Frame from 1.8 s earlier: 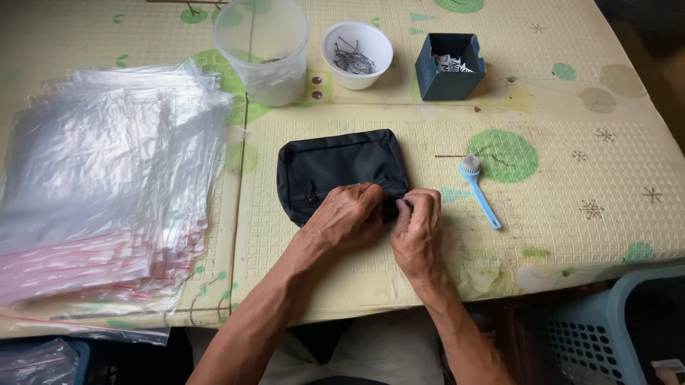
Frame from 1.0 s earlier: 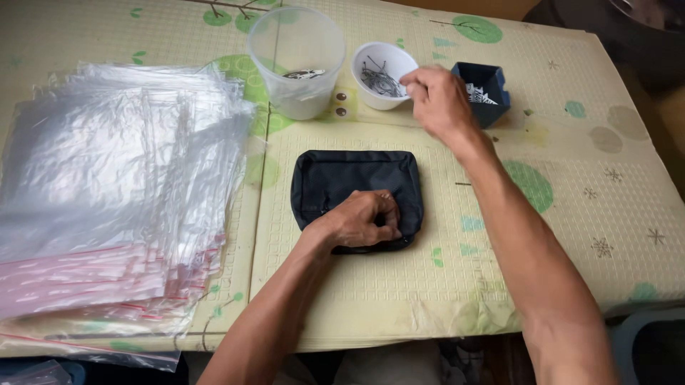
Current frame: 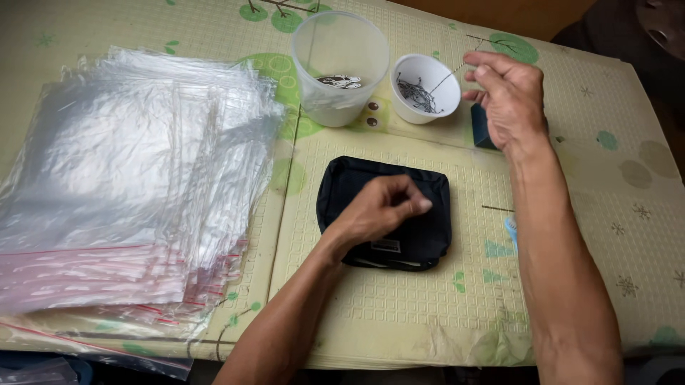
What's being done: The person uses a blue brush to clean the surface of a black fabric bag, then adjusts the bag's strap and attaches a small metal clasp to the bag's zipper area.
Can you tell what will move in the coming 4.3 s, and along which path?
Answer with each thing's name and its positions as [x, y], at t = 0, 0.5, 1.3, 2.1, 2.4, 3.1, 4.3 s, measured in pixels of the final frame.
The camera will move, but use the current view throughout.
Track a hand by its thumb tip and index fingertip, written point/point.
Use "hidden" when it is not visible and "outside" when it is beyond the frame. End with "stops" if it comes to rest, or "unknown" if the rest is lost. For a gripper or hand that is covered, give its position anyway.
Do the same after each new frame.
thin gray cord fastener: [447, 77] [417, 185] [422, 191] [415, 198] [420, 197] [417, 192] [426, 197]
left hand: [430, 204]/[419, 210] [419, 189]/[404, 179] [419, 190]/[416, 185] [413, 182]/[408, 190] [416, 187]/[409, 192] [415, 188]/[409, 191] [418, 191]/[409, 182]
right hand: [475, 72]/[467, 60] [444, 179]/[431, 165] [427, 191]/[426, 185] [422, 198]/[421, 190] [438, 189]/[422, 188] [421, 196]/[419, 190] [439, 197]/[434, 187]

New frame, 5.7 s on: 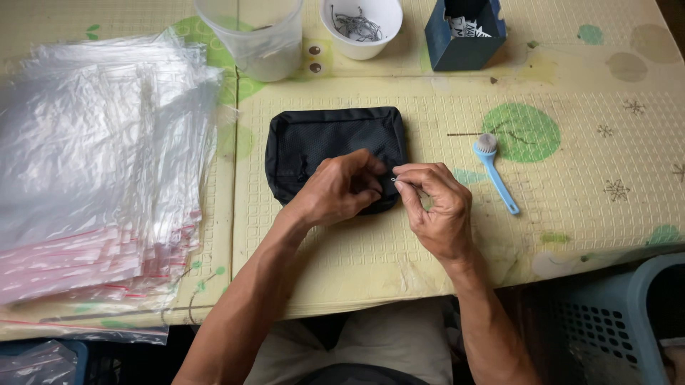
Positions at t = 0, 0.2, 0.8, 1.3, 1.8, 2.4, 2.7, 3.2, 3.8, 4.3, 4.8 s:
thin gray cord fastener: [394, 180] [391, 184] [380, 196] [381, 194] [382, 192] [382, 194] [381, 197] [374, 200] [366, 203] [378, 204] [374, 202]
left hand: [376, 198]/[383, 177] [371, 191]/[373, 168] [372, 188]/[366, 174] [375, 188]/[371, 175] [377, 186]/[377, 173] [378, 195]/[381, 180] [378, 202]/[373, 181] [357, 205]/[356, 191] [358, 202]/[346, 187] stops
right hand: [399, 179]/[397, 181] [396, 182]/[394, 187] [384, 194]/[384, 198] [385, 192]/[384, 197] [385, 190]/[386, 196] [386, 192]/[387, 200] [385, 196]/[384, 202] [377, 199]/[381, 203] [370, 201]/[372, 204] stops

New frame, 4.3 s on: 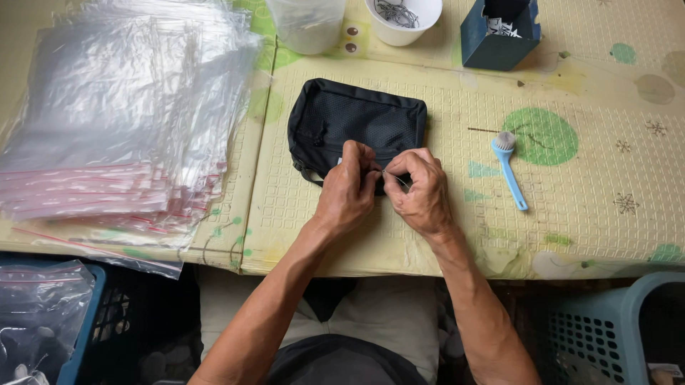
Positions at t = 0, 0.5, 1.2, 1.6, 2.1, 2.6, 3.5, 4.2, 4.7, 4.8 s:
thin gray cord fastener: [394, 179] [391, 177] [386, 178] [387, 181] [382, 182] [383, 184] [379, 184] [381, 186] [384, 193] [384, 193]
left hand: [376, 174]/[370, 158] [378, 171]/[365, 158] [382, 185]/[380, 169] [379, 182]/[378, 168] [378, 180]/[378, 169] [378, 181]/[375, 169] [376, 181]/[370, 169] [378, 186]/[369, 167] [373, 190]/[371, 176] [373, 190]/[369, 176]
right hand: [387, 172]/[391, 176] [385, 174]/[390, 179] [391, 174]/[394, 179] [390, 182]/[394, 188] [386, 183]/[388, 190] [385, 185]/[385, 190] [379, 189]/[380, 190] [382, 190]/[381, 190] [390, 185]/[386, 189] [391, 183]/[387, 185]

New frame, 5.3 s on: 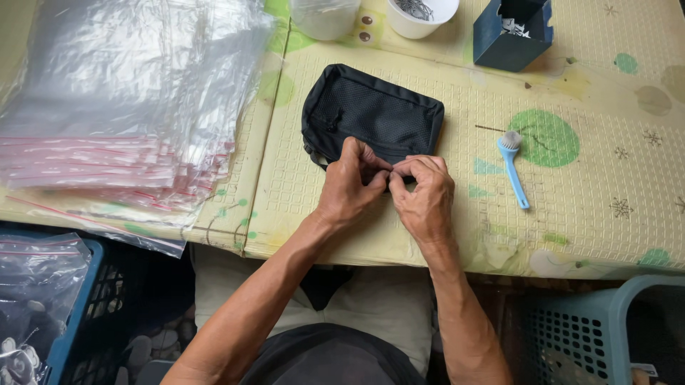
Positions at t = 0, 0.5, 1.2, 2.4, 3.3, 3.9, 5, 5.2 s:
left hand: [385, 175]/[373, 162] [385, 173]/[370, 160] [389, 183]/[377, 152] [391, 187]/[391, 168] [388, 179]/[392, 158] [391, 179]/[390, 158] [389, 168]/[390, 153] [396, 173]/[392, 153]

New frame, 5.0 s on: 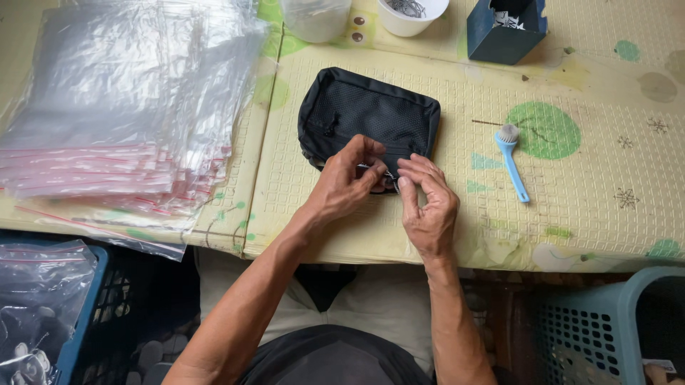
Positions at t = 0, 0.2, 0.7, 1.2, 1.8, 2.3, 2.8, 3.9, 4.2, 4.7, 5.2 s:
thin gray cord fastener: [389, 176] [391, 172] [391, 173] [389, 176] [393, 182] [390, 175] [390, 175] [388, 173] [387, 176] [390, 175] [408, 186]
right hand: [401, 175]/[398, 172] [387, 180]/[396, 171] [392, 176]/[394, 175] [392, 174]/[392, 180] [385, 183]/[397, 175] [392, 175]/[394, 163] [390, 172]/[391, 169] [389, 173]/[392, 168] [390, 176]/[391, 163] [394, 177]/[395, 167] [400, 185]/[395, 179]

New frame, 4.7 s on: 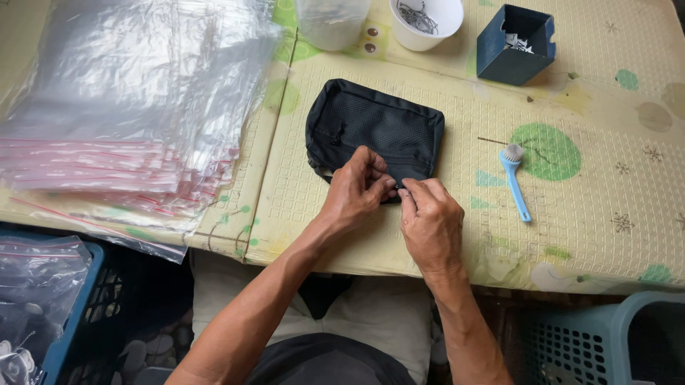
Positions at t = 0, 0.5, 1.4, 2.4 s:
thin gray cord fastener: [398, 188] [415, 200] stops
left hand: [395, 181]/[388, 170] [395, 181]/[388, 172] [393, 186]/[387, 175] [400, 184]/[399, 180]

